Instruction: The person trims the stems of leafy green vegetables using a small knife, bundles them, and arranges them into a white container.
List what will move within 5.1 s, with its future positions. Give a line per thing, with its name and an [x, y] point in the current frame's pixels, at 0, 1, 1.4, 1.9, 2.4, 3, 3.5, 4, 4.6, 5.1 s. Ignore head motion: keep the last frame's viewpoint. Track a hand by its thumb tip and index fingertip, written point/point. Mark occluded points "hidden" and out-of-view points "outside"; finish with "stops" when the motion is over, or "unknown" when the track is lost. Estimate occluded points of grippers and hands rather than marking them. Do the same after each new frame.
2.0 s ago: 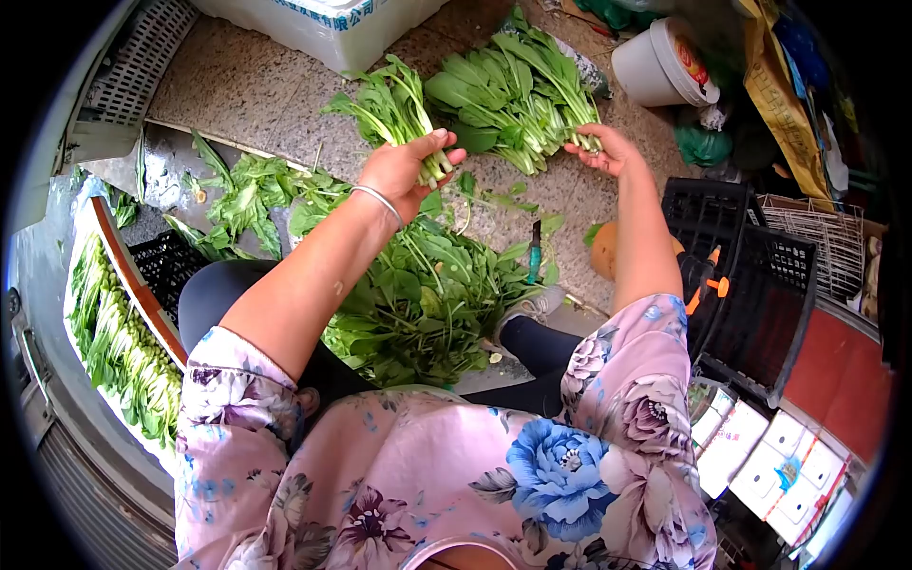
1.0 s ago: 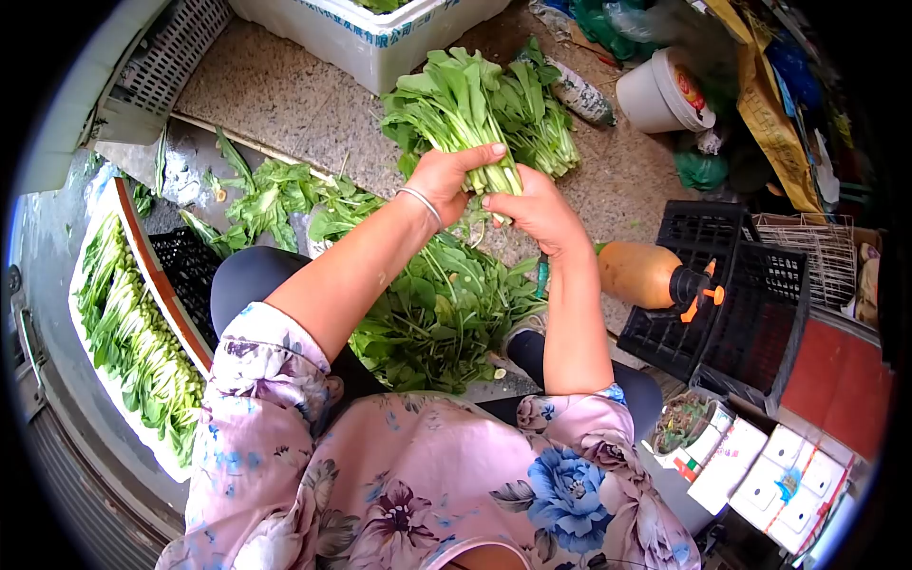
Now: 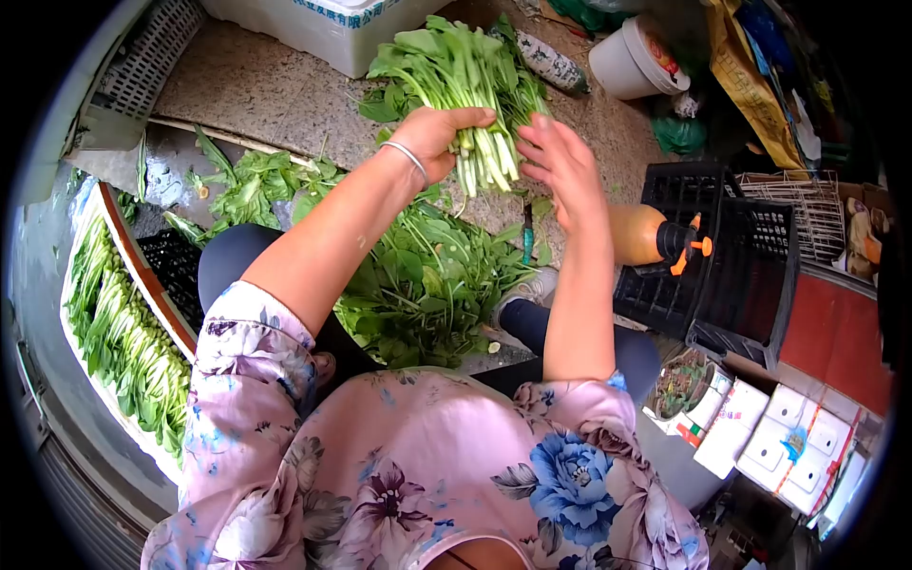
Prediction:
large bunch of leafy greens: [459, 97] [500, 134] [499, 130] [491, 168] [513, 139] [460, 187] [439, 131] [437, 121] [497, 174] [525, 176]
left hand: [485, 107]/[489, 109] [498, 157]/[500, 160] [472, 202]/[471, 175] [460, 199]/[474, 177] [482, 208]/[490, 191] [506, 221]/[507, 211] [492, 186]/[494, 180] [481, 188]/[497, 188] [526, 233]/[504, 268] [502, 267]/[488, 269]
right hand: [543, 117]/[531, 123] [509, 148]/[491, 144] [479, 186]/[477, 163] [482, 198]/[486, 184] [492, 185]/[495, 172] [492, 142]/[478, 159] [480, 202]/[464, 178] [463, 255]/[456, 206] [485, 270]/[477, 265] [519, 261]/[504, 254]

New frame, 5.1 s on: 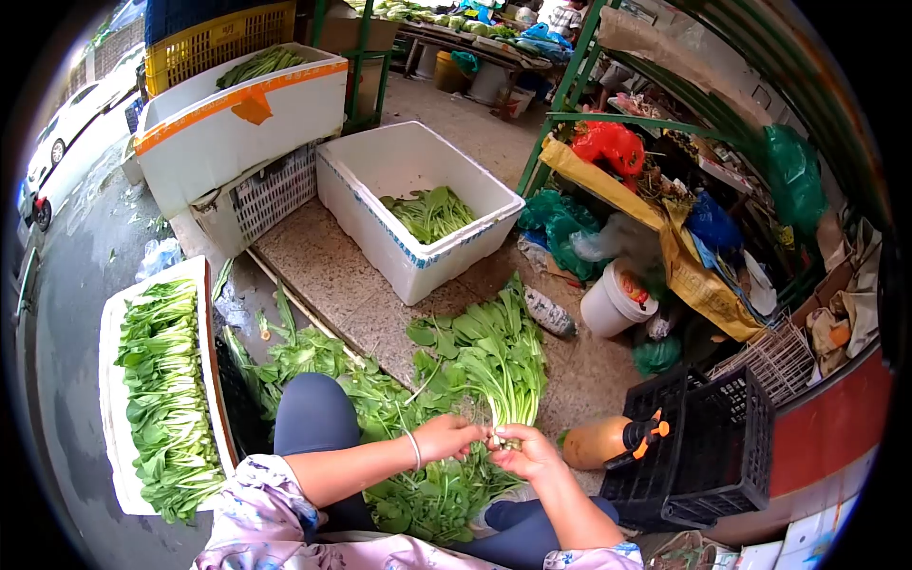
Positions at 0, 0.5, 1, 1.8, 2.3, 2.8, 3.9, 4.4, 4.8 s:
large bunch of leafy greens: [507, 378] [467, 384] [478, 391] [479, 370] [472, 371] [490, 379] [487, 388] stops
small teal-handled knife: [520, 442] [520, 442] [520, 442] [526, 449] [548, 422] [544, 389] [544, 396] stops
left hand: [488, 429]/[479, 440] [478, 432]/[512, 424] [497, 394]/[512, 370] [502, 374]/[514, 353] [488, 387]/[515, 369] [499, 396]/[525, 378] [491, 401]/[522, 390] [493, 411]/[520, 386] [491, 413]/[518, 382]
right hand: [499, 429]/[491, 426] [492, 450]/[474, 449] [540, 380]/[520, 411] [526, 433]/[529, 434] [546, 390]/[539, 370] [536, 393]/[542, 361] [545, 404]/[530, 383] [539, 402]/[542, 370] [539, 399]/[538, 375]

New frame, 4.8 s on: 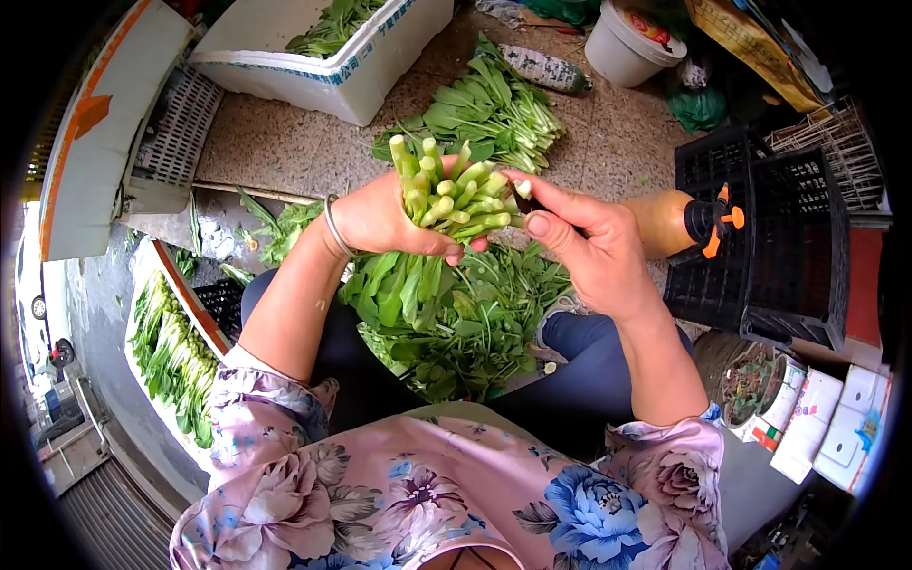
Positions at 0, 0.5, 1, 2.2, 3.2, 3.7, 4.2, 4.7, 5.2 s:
large bunch of leafy greens: [435, 221] [443, 224] [445, 220] [440, 211] [440, 201] [442, 200] [448, 192] [463, 181] [464, 204]
small teal-handled knife: [539, 211] [540, 231] [527, 204] [538, 238] [487, 215] [489, 230] [492, 216] [501, 194] [488, 215]
left hand: [460, 256]/[493, 188] [451, 248]/[477, 195] [452, 246]/[484, 193] [457, 233]/[482, 165] [476, 232]/[489, 157] [472, 235]/[488, 155] [474, 215]/[494, 159] [474, 210]/[491, 157] [461, 221]/[490, 175]
right hand: [527, 219]/[515, 171] [519, 240]/[505, 185] [522, 210]/[511, 177] [519, 244]/[513, 177] [505, 216]/[501, 162] [509, 221]/[498, 174] [520, 203]/[513, 154] [527, 188]/[531, 151] [516, 201]/[504, 160]

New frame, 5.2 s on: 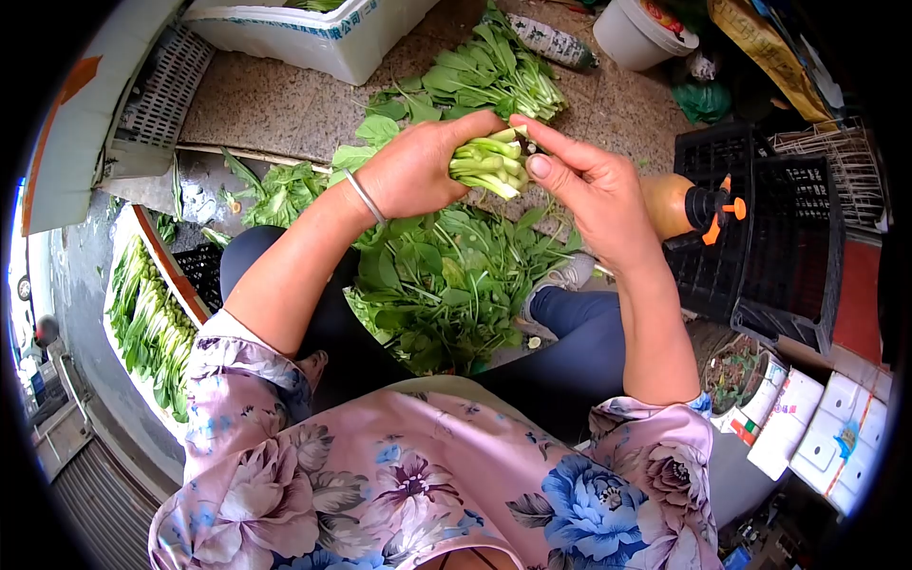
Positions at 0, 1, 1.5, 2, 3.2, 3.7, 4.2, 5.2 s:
large bunch of leafy greens: [470, 162] [469, 155] [467, 150] [459, 147] [471, 151] [473, 154] [479, 143] [465, 137]
small teal-handled knife: [539, 154] [546, 157] [527, 130] [505, 147] [542, 154] [529, 144] [542, 134] [643, 103]
left hand: [464, 181]/[501, 134] [497, 177]/[514, 129] [489, 161]/[500, 112] [486, 167]/[503, 116] [481, 174]/[493, 125] [482, 171]/[494, 130] [481, 172]/[495, 130] [482, 152]/[493, 100]
right hand: [532, 161]/[520, 117] [522, 160]/[523, 112] [518, 132]/[517, 103] [487, 156]/[506, 91] [516, 164]/[515, 98] [519, 151]/[510, 119] [531, 140]/[532, 96] [627, 106]/[658, 82]

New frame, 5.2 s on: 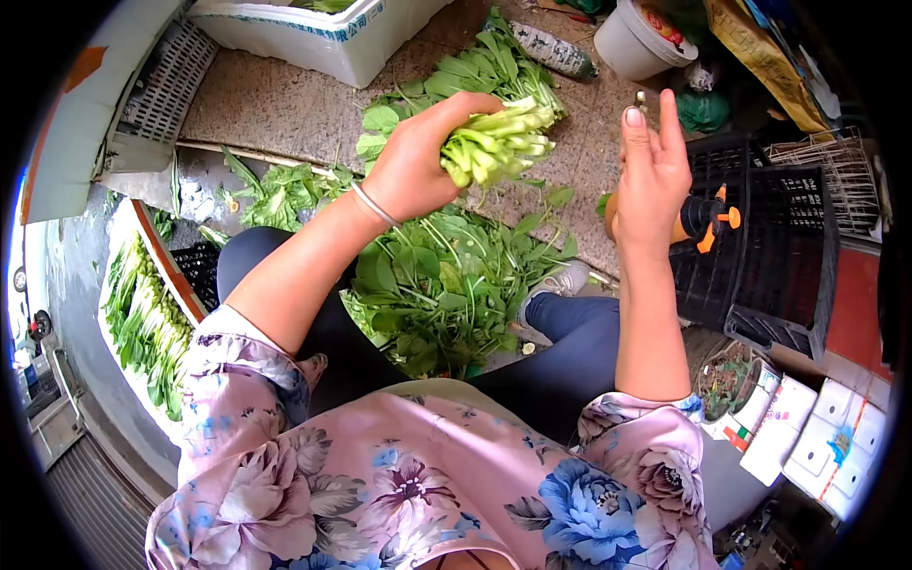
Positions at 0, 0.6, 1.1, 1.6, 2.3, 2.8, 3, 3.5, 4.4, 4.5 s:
large bunch of leafy greens: [470, 142] [471, 141] [457, 139] [409, 138] [258, 222] [83, 291] [93, 315] [108, 298] stops
small teal-handled knife: [643, 114] [589, 160] [565, 167] [544, 175] [592, 162] [512, 180] [530, 216] [529, 225] [521, 238] [526, 235]
left hand: [486, 158]/[499, 107] [493, 165]/[490, 109] [480, 151]/[490, 110] [469, 140]/[494, 111] [437, 144]/[454, 116] [123, 225]/[122, 203] [109, 274]/[109, 259] [133, 302]/[125, 268] [124, 262]/[113, 275] [132, 254]/[119, 266]
right hand: [628, 116]/[658, 94] [588, 166]/[566, 124] [542, 173]/[537, 125] [528, 177]/[525, 123] [609, 113]/[584, 80] [506, 182]/[503, 167] [517, 216]/[522, 205] [517, 227]/[522, 217] [508, 245]/[516, 233] [514, 241]/[521, 229]

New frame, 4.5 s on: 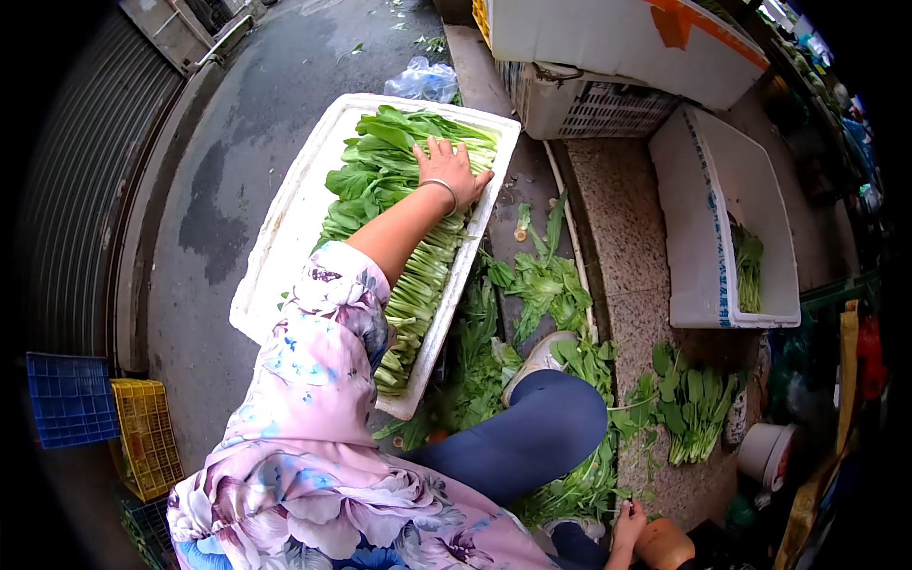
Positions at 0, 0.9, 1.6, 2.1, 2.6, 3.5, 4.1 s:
large bunch of leafy greens: [420, 147] [424, 144] [434, 142] [434, 139] [431, 138] [455, 148] [455, 148]
small teal-handled knife: [631, 506] [624, 512] [617, 509] [614, 518] [614, 516] [603, 499] [644, 486]
left hand: [489, 170]/[458, 142] [444, 141]/[420, 121] [483, 186]/[482, 177] [473, 174]/[466, 173] [471, 151]/[464, 152] [661, 474]/[681, 457] [638, 471]/[655, 454]
right hand: [625, 503]/[631, 499] [619, 510]/[625, 504] [611, 511]/[614, 505] [609, 520]/[613, 513] [609, 517]/[613, 511] [598, 503]/[603, 496] [664, 483]/[668, 484]

